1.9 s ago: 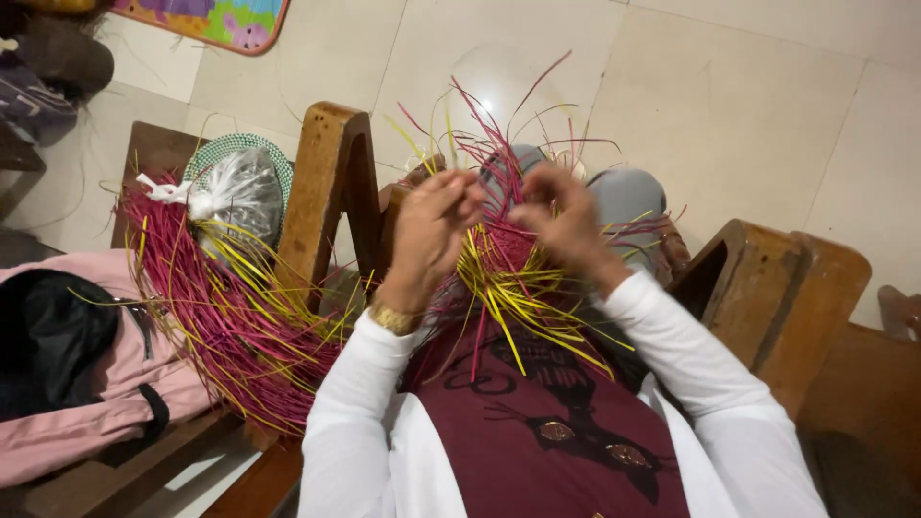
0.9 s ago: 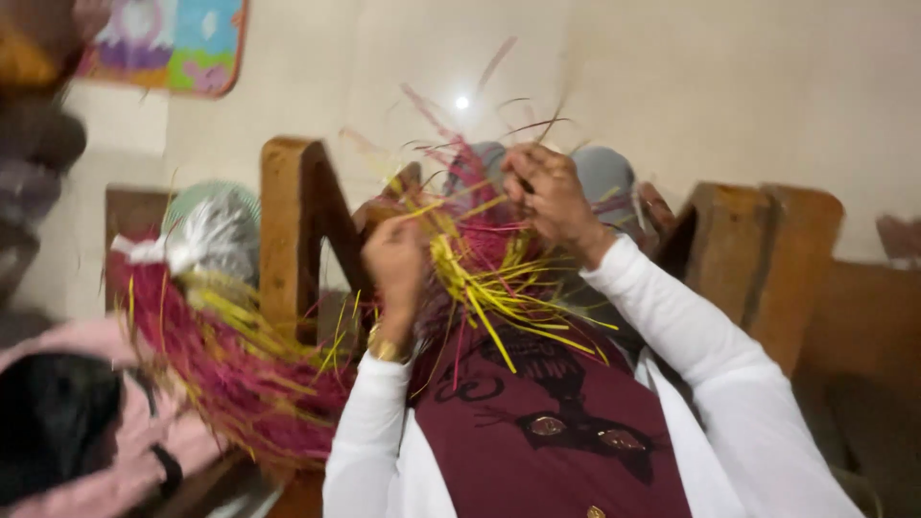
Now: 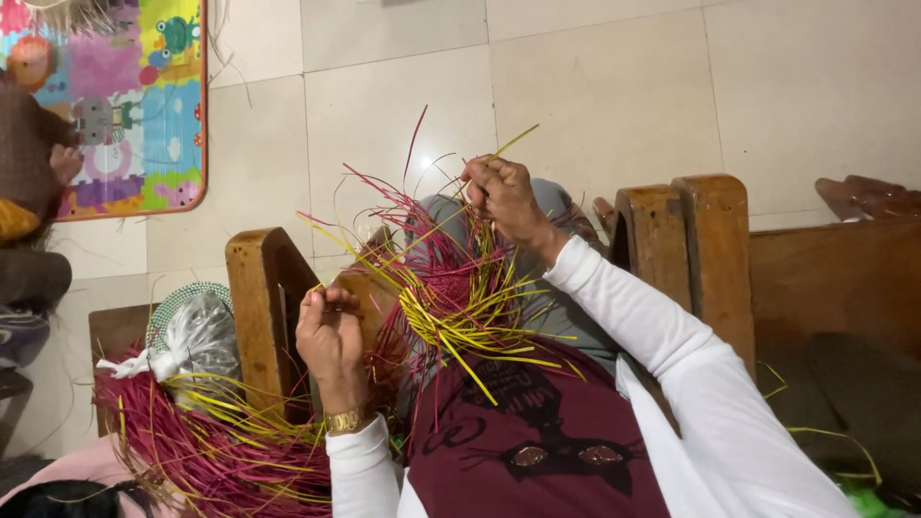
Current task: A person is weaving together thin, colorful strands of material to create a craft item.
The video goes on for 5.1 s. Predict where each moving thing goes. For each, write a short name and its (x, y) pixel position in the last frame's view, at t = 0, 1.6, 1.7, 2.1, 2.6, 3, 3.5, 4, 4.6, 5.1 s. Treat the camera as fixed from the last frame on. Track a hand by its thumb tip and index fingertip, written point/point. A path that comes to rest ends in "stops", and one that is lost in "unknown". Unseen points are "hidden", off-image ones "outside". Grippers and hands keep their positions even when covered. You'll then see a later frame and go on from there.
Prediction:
left hand: (315, 295)/(317, 292) (413, 289)/(411, 290) (418, 288)/(414, 291) (414, 288)/(415, 287) (416, 296)/(421, 292) (411, 281)/(411, 299) (411, 290)/(417, 293) (411, 288)/(413, 298) (409, 292)/(412, 290) (406, 295)/(405, 293)
right hand: (471, 163)/(462, 175) (472, 400)/(493, 390) (421, 343)/(436, 338) (422, 310)/(421, 309) (414, 285)/(413, 285) (424, 285)/(429, 280) (423, 319)/(431, 320) (405, 318)/(392, 310) (408, 317)/(403, 316) (411, 302)/(410, 300)

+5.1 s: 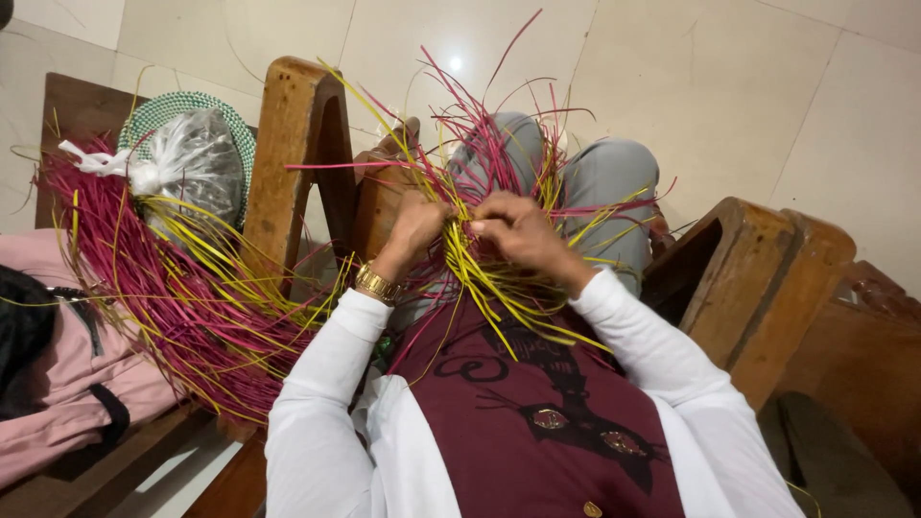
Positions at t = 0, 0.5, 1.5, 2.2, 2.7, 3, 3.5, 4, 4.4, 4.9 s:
left hand: (456, 212)/(453, 209) (471, 203)/(469, 210) (451, 192)/(452, 189) (453, 190)/(463, 179) (446, 196)/(449, 194) (438, 205)/(435, 214) (465, 209)/(450, 217) (459, 212)/(447, 221) (460, 218)/(459, 216) (457, 215)/(461, 212)
right hand: (475, 226)/(473, 224) (579, 158)/(592, 131) (474, 228)/(475, 225) (475, 228)/(475, 225) (476, 228)/(476, 225) (479, 224)/(477, 225) (474, 225)/(476, 223) (472, 225)/(477, 223) (469, 224)/(475, 225) (469, 228)/(459, 222)

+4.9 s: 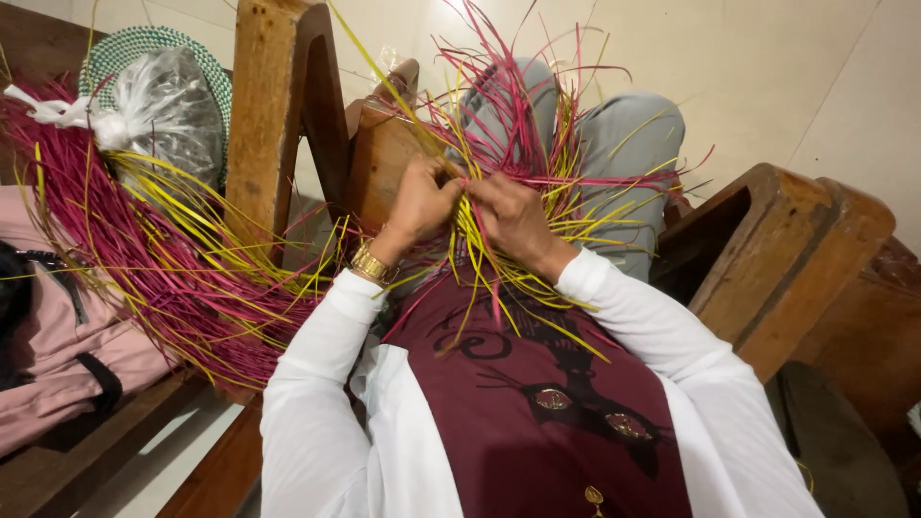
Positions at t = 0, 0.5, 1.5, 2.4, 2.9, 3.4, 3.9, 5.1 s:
right hand: (473, 195)/(462, 188) (482, 187)/(482, 193) (482, 196)/(476, 201) (479, 205)/(471, 195) (472, 174)/(467, 170) (483, 200)/(476, 194) (479, 206)/(474, 200) (467, 192)/(473, 192)

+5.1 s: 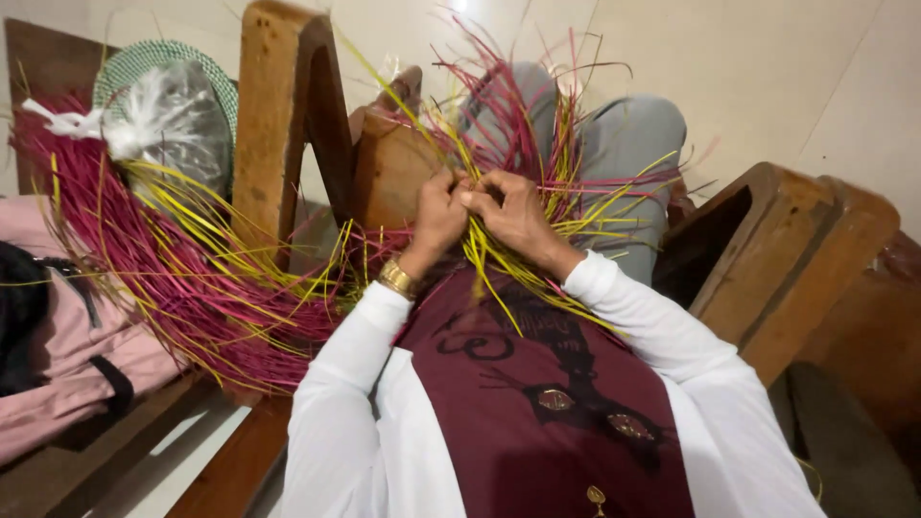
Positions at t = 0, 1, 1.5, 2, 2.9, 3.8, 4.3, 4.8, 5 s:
right hand: (467, 197)/(474, 196) (480, 178)/(474, 172) (476, 194)/(470, 193) (481, 170)/(484, 185) (473, 215)/(482, 206) (478, 215)/(481, 205) (482, 194)/(482, 189) (460, 184)/(443, 177) (464, 184)/(447, 183)

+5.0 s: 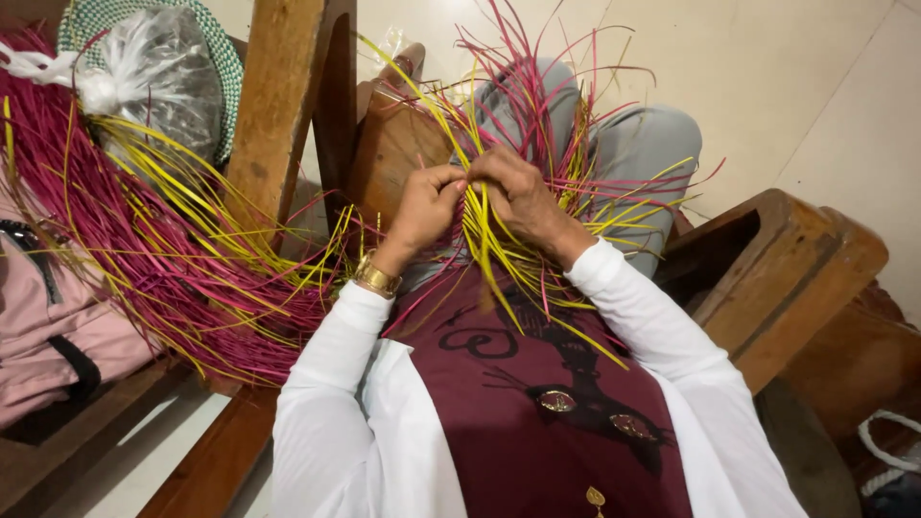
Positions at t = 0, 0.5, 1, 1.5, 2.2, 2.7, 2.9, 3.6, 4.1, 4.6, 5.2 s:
pink and yellow woven straw piece: (501, 199) (503, 201) (504, 198) (510, 198) (512, 199) (525, 212) (525, 212) (530, 218) stops
left hand: (464, 182)/(478, 180) (467, 182)/(474, 181) (467, 179)/(470, 180) (472, 181)/(479, 178) (486, 168)/(470, 176) (509, 186)/(502, 168) stops
right hand: (478, 179)/(462, 177) (480, 172)/(470, 172) (482, 181)/(470, 178) (484, 172)/(478, 172) (478, 239)/(489, 220) (498, 253)/(505, 237) (537, 256)/(537, 242) (533, 257)/(534, 234) (513, 279)/(517, 256) stops

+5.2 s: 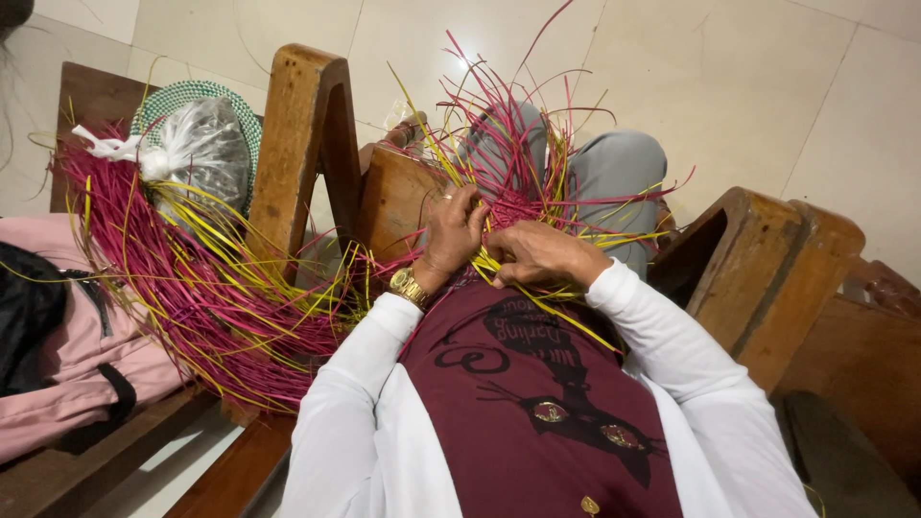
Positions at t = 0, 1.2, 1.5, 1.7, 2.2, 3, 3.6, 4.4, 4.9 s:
pink and yellow woven straw piece: (511, 226) (510, 225) (510, 226) (510, 226) (501, 232) (482, 233) (485, 232) (477, 235) (472, 237)
left hand: (487, 206)/(478, 190) (486, 207)/(478, 191) (486, 206)/(478, 191) (487, 206)/(478, 192) (488, 205)/(479, 189) (226, 203)/(218, 193) (189, 271)/(204, 258) (153, 293)/(169, 282) (171, 284)/(176, 291)
right hand: (492, 287)/(500, 265) (493, 288)/(499, 264) (492, 288)/(499, 264) (492, 288)/(497, 265) (503, 293)/(504, 269) (503, 294)/(498, 276) (536, 236)/(524, 218) (525, 245)/(516, 229) (516, 253)/(510, 239)

